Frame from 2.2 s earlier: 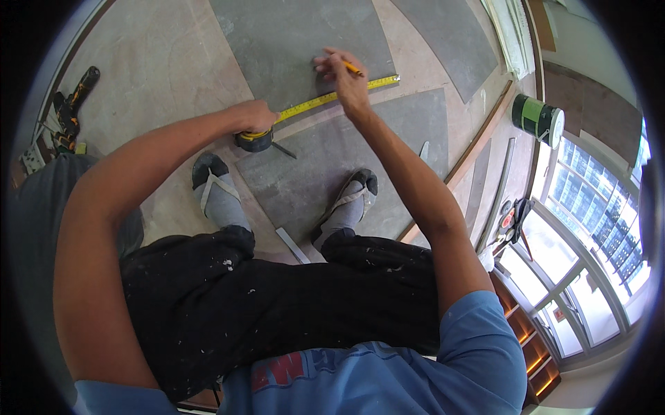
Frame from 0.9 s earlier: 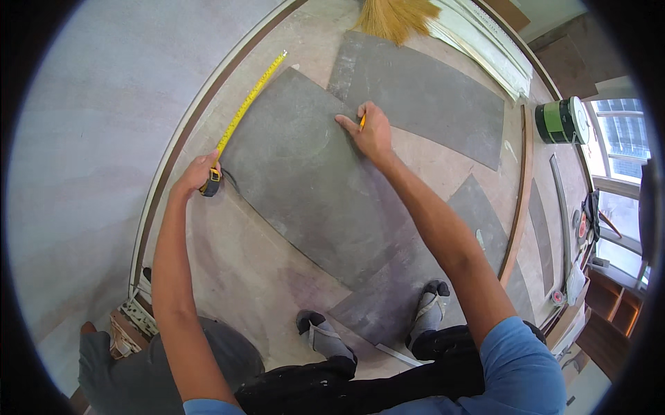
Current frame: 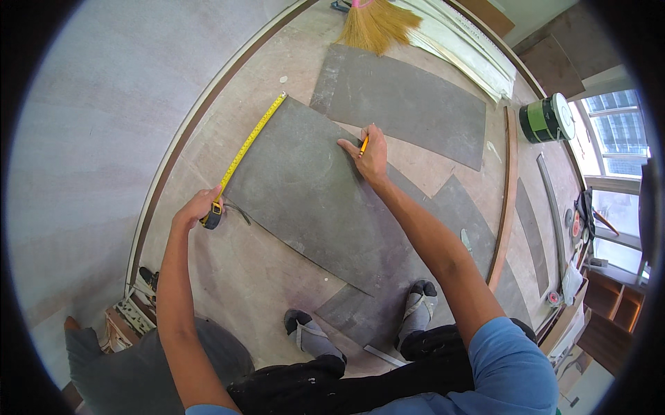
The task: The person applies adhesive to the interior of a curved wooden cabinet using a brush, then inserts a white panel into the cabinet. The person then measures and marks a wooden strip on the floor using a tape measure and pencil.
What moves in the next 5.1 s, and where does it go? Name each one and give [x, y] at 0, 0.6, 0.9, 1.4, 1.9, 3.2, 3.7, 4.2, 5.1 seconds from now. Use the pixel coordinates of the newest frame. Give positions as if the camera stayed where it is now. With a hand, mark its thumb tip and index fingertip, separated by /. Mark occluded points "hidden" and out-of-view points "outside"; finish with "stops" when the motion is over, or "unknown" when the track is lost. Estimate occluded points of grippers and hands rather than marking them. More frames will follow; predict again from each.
yellow and black tape measure: [213, 215] [213, 220] [223, 225] [230, 232] [231, 233] [237, 236] stops
orange pencil: [364, 145] [359, 149] [331, 133] [300, 117] hidden [279, 112] [254, 155] [252, 152] [251, 138]
grey laminate sheet: [317, 192] [314, 194] [327, 210] stops
left hand: [221, 184]/[221, 207] [221, 192]/[218, 211] [226, 197]/[222, 213] [228, 201]/[225, 216] [227, 204]/[225, 221] [238, 212]/[232, 221] [240, 209]/[233, 223] [240, 209]/[233, 219] [238, 210]/[233, 217]
right hand: [341, 143]/[365, 140] [340, 148]/[362, 142] [315, 137]/[328, 121] [284, 126]/[303, 114] [280, 106]/[300, 113] [261, 114]/[263, 106] [241, 163]/[243, 163] [241, 163]/[241, 162] [238, 153]/[238, 154]

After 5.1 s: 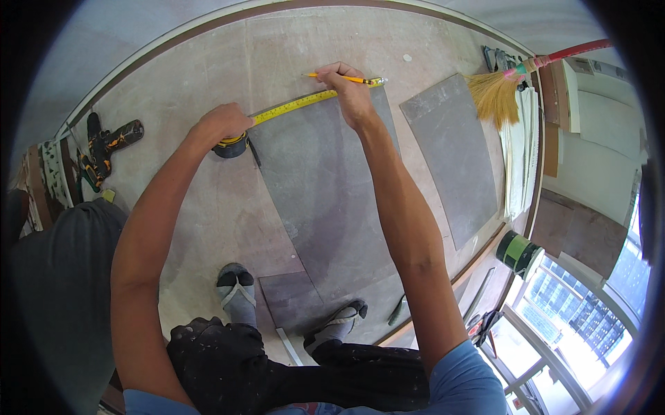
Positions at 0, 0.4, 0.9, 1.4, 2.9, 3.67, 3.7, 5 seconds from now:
yellow and black tape measure: [231, 144] [231, 143] [233, 143] [232, 144] [250, 166] [365, 218] [372, 220] [438, 197]
orange pencil: [343, 78] [304, 99] [298, 102] [298, 101] [462, 237] [433, 267] [432, 267] [439, 273]
grey laminate sheet: [332, 192] [332, 192] [332, 192] [332, 192] [332, 192] [332, 192] [332, 192] [322, 176]
long wooden strip: [465, 272] [465, 272] [465, 272] [465, 272] [465, 272] [465, 272] [465, 272] [449, 285]
scoring knife with metal blade: [397, 309] [397, 309] [397, 309] [397, 309] [397, 309] [397, 309] [397, 309] [426, 313]
left hand: [250, 124]/[234, 123] [253, 122]/[233, 126] [250, 124]/[236, 125] [250, 125]/[236, 126] [284, 138]/[253, 134] [389, 202]/[362, 188] [396, 204]/[370, 191] [246, 143]/[227, 106]
right hand: [317, 77]/[313, 77] [281, 105]/[281, 106] [278, 107]/[279, 107] [278, 107]/[281, 108] [442, 210]/[441, 203] [417, 262]/[429, 254] [417, 261]/[428, 252] [415, 301]/[420, 308]

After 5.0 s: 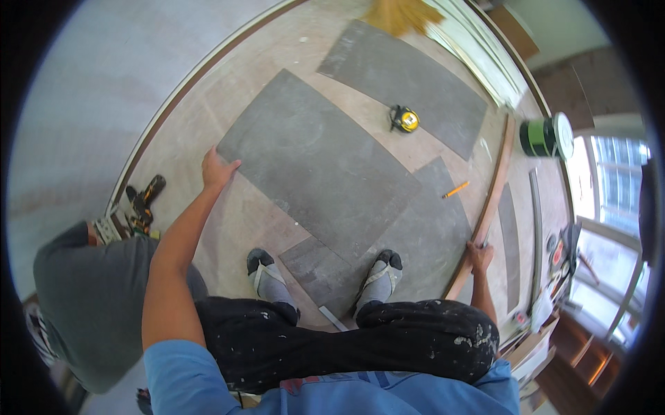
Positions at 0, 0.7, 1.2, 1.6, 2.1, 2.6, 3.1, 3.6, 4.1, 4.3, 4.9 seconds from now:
grey laminate sheet: [317, 166] [319, 163] [320, 140] [312, 153] [303, 143] stops
long wooden strip: [490, 205] [458, 169] [319, 173] [314, 165] [314, 165] [292, 133] [292, 136] [298, 146] [295, 157] [297, 170] [294, 189]
scoring knife with metal blade: [481, 247] [473, 258] [356, 214] [402, 167] [391, 125] [348, 148] [358, 175] [360, 189] [361, 204] [355, 215] [393, 235]
left hand: [235, 164]/[211, 147] [234, 146]/[214, 140] [226, 147]/[208, 138] [257, 199]/[242, 162] [259, 188]/[233, 154] [242, 162]/[217, 139] [198, 119]/[190, 111] [200, 118]/[193, 119] [194, 126]/[189, 128] [195, 134]/[188, 135] [191, 142]/[186, 139]
right hand: [467, 240]/[477, 247] [461, 255]/[471, 250] [364, 214]/[364, 201] [391, 181]/[408, 171] [382, 154]/[400, 146] [357, 154]/[363, 143] [371, 178]/[363, 166] [372, 189]/[367, 179] [370, 200]/[368, 191] [370, 211]/[364, 203] [399, 233]/[398, 227]

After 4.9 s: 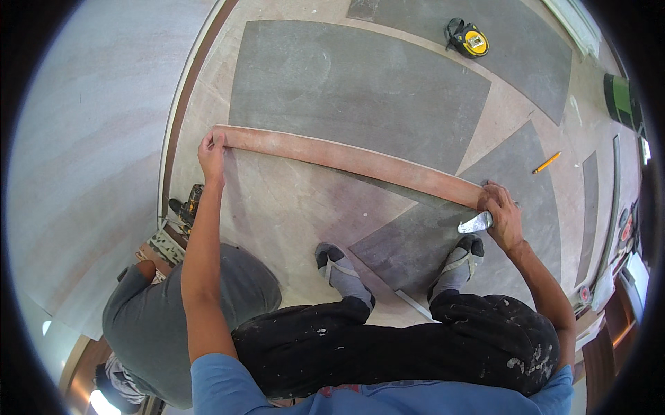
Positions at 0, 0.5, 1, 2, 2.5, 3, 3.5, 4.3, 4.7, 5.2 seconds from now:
long wooden strip: [359, 161] [358, 164] [359, 165] [376, 181] [373, 187] [373, 189] [373, 186] stops
scoring knife with metal blade: [478, 222] [476, 227] [475, 228] [466, 235] [461, 243] [459, 247] [462, 242] [463, 238] stops
left hand: [222, 133]/[217, 130] [218, 133]/[212, 128] [218, 133]/[211, 128] [233, 139]/[207, 128] stops
right hand: [484, 214]/[484, 208] [481, 216]/[482, 209] [483, 217]/[483, 211] [476, 224]/[476, 218] [475, 231]/[475, 224] [473, 236]/[472, 228] [475, 230]/[474, 223] stops

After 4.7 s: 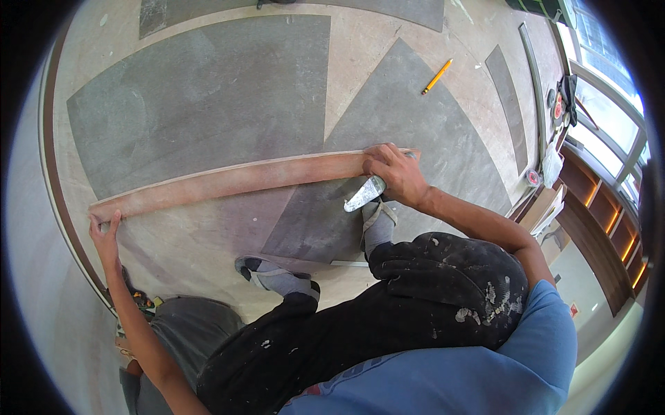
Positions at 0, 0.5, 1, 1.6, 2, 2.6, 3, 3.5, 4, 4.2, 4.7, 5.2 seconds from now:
long wooden strip: [255, 175] [254, 176] [254, 176] [254, 176] [225, 176] [231, 163] [225, 173] [171, 182] [173, 190] [175, 190] [196, 178] [177, 192]
scoring knife with metal blade: [368, 191] [369, 187] [369, 187] [369, 188] [348, 213] [286, 188] [289, 194] [122, 185] [111, 191] [114, 190] [274, 150] [113, 192]
left hand: [116, 212]/[95, 210] [116, 212]/[94, 212] [116, 212]/[93, 213] [116, 212]/[93, 212] [125, 206]/[104, 205] [104, 194]/[104, 194] [95, 206]/[96, 207] [100, 214]/[97, 216] stops
right hand: [375, 180]/[370, 171] [374, 178]/[371, 168] [373, 177]/[371, 168] [374, 177]/[372, 168] [343, 189]/[334, 181] [283, 187]/[268, 179] [285, 196]/[263, 187] [132, 192]/[140, 176] [119, 194]/[127, 179] [123, 194]/[130, 180] [274, 156]/[277, 141] [122, 195]/[128, 180]

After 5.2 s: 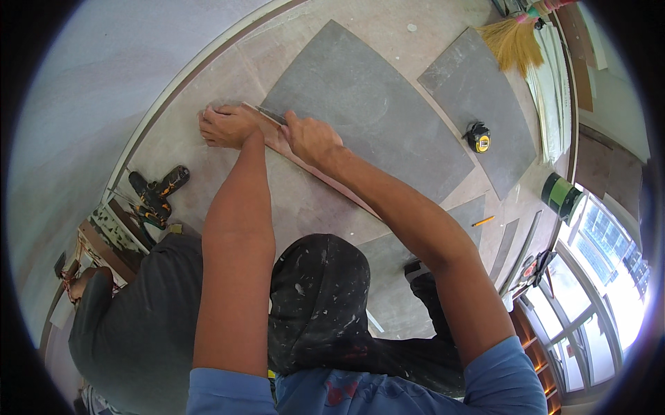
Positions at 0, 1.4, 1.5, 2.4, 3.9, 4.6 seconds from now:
long wooden strip: [310, 169] [342, 185] [344, 188] [320, 171] [340, 185] [321, 175]
scoring knife with metal blade: [273, 116] [389, 119] [436, 144] [326, 149] [422, 204] [281, 121]
right hand: [285, 129]/[295, 124] [390, 138]/[401, 135] [429, 158]/[441, 158] [339, 166]/[344, 158] [426, 216]/[430, 209] [300, 140]/[306, 134]

